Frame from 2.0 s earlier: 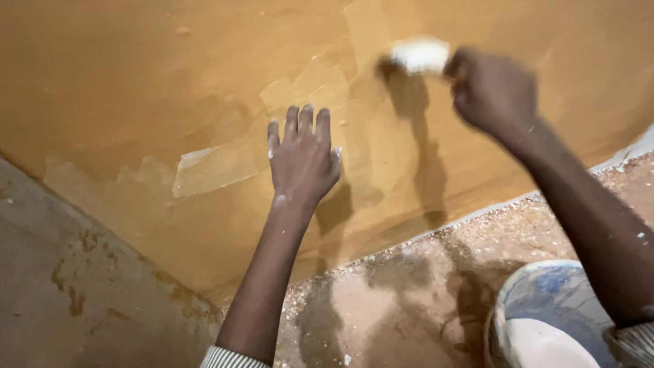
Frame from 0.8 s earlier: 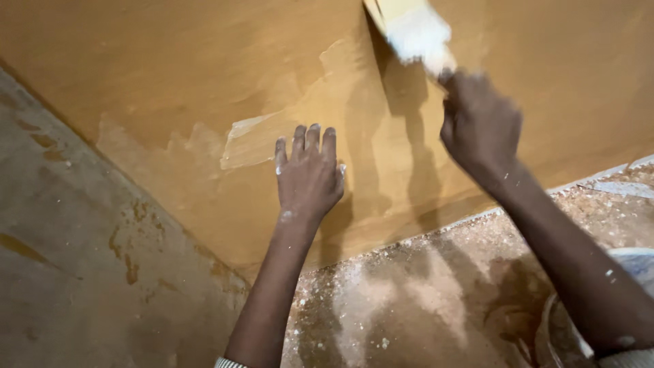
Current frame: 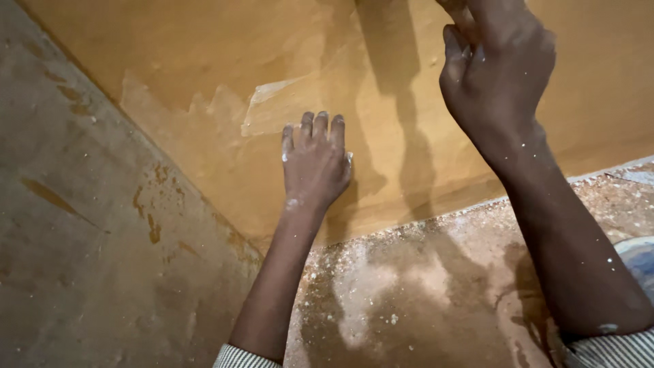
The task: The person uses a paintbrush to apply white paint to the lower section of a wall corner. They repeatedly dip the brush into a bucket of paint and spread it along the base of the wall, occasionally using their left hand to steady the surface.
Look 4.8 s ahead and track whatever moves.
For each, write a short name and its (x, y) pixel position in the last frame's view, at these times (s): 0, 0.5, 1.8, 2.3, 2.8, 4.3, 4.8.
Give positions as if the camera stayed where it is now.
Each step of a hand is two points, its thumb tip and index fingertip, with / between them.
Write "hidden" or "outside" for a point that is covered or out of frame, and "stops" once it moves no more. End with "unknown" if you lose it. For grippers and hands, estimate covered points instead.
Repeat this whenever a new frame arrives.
flat paintbrush: (405, 210) (386, 214) hidden (317, 223) hidden hidden (358, 208)
left hand: (346, 155)/(335, 116) (334, 174)/(329, 137) (267, 177)/(260, 145) (239, 172)/(237, 137) (223, 181)/(213, 143) (219, 159)/(208, 111) (278, 140)/(274, 92)
right hand: (458, 48)/(459, 22) (412, 228)/(397, 215) (375, 99)/(371, 102) (331, 228)/(322, 217) (309, 118)/(307, 113) unknown

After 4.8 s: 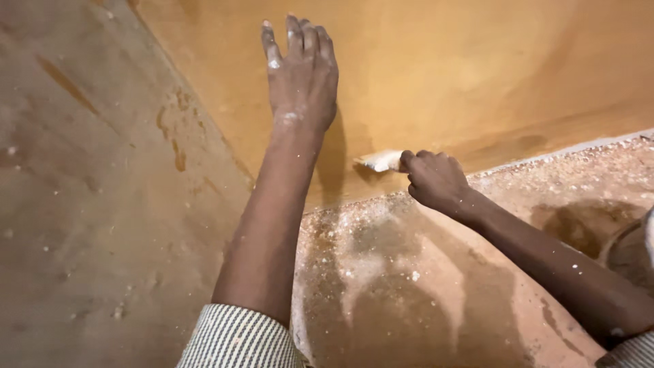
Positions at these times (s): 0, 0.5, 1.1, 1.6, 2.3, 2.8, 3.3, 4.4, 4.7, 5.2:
flat paintbrush: (388, 162) (422, 132) (460, 98) (450, 158) (521, 70) (524, 95) (530, 129) outside outside outside
left hand: (316, 81)/(315, 26) (361, 102)/(357, 47) (385, 167)/(389, 133) (408, 158)/(403, 126) (422, 169)/(420, 141) (440, 165)/(434, 135) (452, 167)/(445, 139) (631, 350)/(619, 280) (638, 361)/(620, 288) (608, 360)/(610, 294)

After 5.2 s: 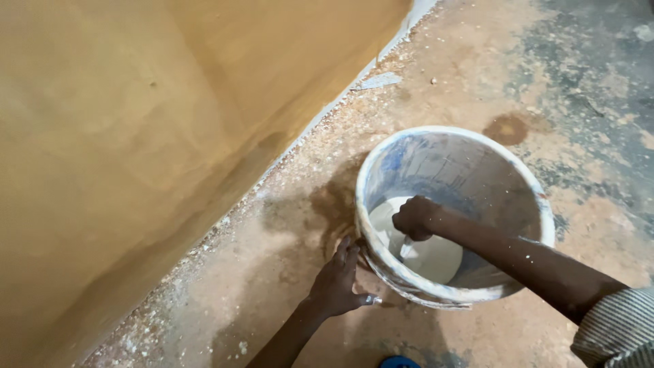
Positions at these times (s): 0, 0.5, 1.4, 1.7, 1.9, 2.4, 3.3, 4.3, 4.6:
flat paintbrush: (408, 243) (409, 185) (403, 196) (402, 195) (403, 195) (402, 197) (402, 197) (409, 204) (408, 203)
left hand: (376, 303)/(356, 240) (373, 308)/(355, 247) (378, 303)/(357, 248) (378, 303)/(357, 248) (378, 304)/(358, 247) (378, 304)/(355, 249) (385, 304)/(358, 250) (390, 329)/(372, 269) (390, 328)/(370, 269)
right hand: (412, 235)/(415, 227) (434, 189)/(427, 180) (430, 198)/(435, 203) (426, 201)/(435, 201) (427, 200)/(432, 199) (425, 202)/(431, 197) (428, 206)/(431, 197) (440, 202)/(444, 190) (440, 205)/(448, 190)

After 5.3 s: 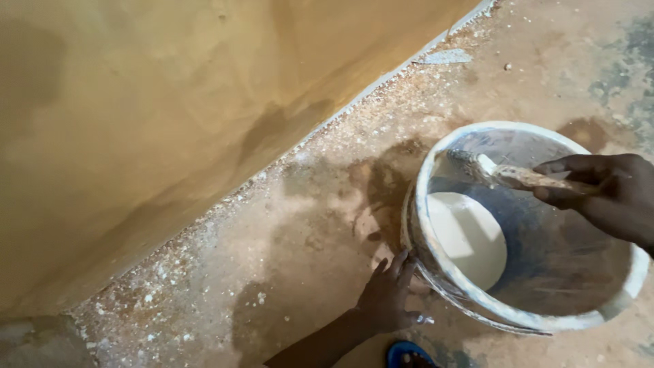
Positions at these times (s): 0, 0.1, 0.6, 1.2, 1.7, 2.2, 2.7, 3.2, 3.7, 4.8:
flat paintbrush: (498, 174) (495, 175) (538, 160) (393, 105) (214, 225) (233, 240) (332, 166) (285, 167) (161, 271) (50, 349)
left hand: (425, 323)/(412, 257) (425, 322)/(412, 257) (426, 322)/(413, 257) (378, 316)/(379, 255) (202, 328)/(198, 314) (163, 323)/(153, 295) (210, 272)/(193, 244) (192, 302)/(155, 282) (147, 335)/(112, 306) outside
right hand: (543, 197)/(546, 175) (541, 198)/(544, 177) (546, 192)/(547, 178) (429, 184)/(427, 169) (235, 250)/(251, 240) (252, 257)/(270, 253) (330, 187)/(343, 193) (283, 190)/(300, 192) (187, 283)/(196, 267) (112, 359)/(129, 339)

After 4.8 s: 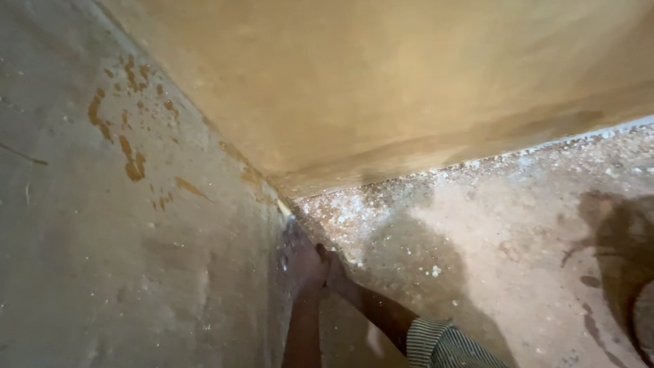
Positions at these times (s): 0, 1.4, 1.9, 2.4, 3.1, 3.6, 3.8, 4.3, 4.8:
flat paintbrush: (289, 217) (333, 211) (521, 159) (330, 207) (310, 212) (274, 146) (292, 178) (294, 172) (309, 186)
left hand: (321, 249)/(296, 220) (331, 250)/(298, 221) (355, 234)/(338, 200) (302, 253)/(284, 218) (299, 254)/(284, 219) (289, 248)/(268, 215) (287, 248)/(265, 216) (286, 248)/(267, 215) (294, 246)/(275, 211)
right hand: (318, 248)/(328, 242) (343, 230)/(353, 225) (497, 188)/(511, 197) (336, 229)/(347, 225) (329, 230)/(323, 214) (310, 199)/(303, 176) (318, 222)/(307, 200) (315, 208)/(314, 181) (329, 225)/(323, 205)

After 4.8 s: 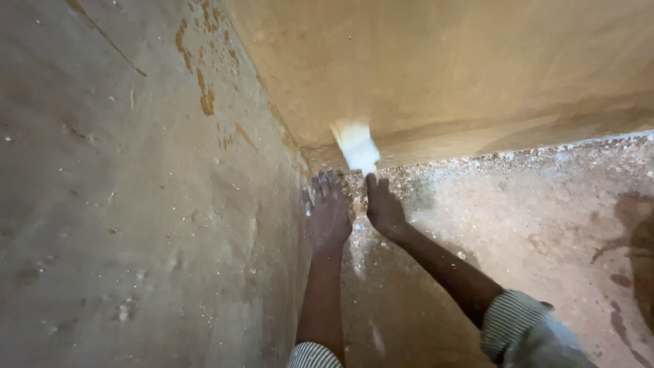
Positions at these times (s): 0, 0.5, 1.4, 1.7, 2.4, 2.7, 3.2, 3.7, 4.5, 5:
flat paintbrush: (361, 154) (366, 181) (376, 130) (375, 173) (399, 147) (455, 89) (437, 77) (396, 176) (454, 75) (389, 176)
left hand: (340, 208)/(329, 171) (333, 216)/(324, 179) (340, 211)/(334, 176) (335, 216)/(328, 175) (351, 198)/(346, 164) (363, 194)/(361, 158) (361, 197)/(361, 157) (358, 202)/(356, 163) (365, 193)/(363, 156) (360, 204)/(362, 170)
right hand: (374, 195)/(371, 174) (379, 211)/(380, 193) (390, 179)/(392, 154) (383, 209)/(386, 191) (408, 179)/(416, 157) (460, 149)/(476, 114) (441, 140)/(453, 117) (407, 212)/(409, 193) (456, 140)/(465, 119) (401, 206)/(403, 187)

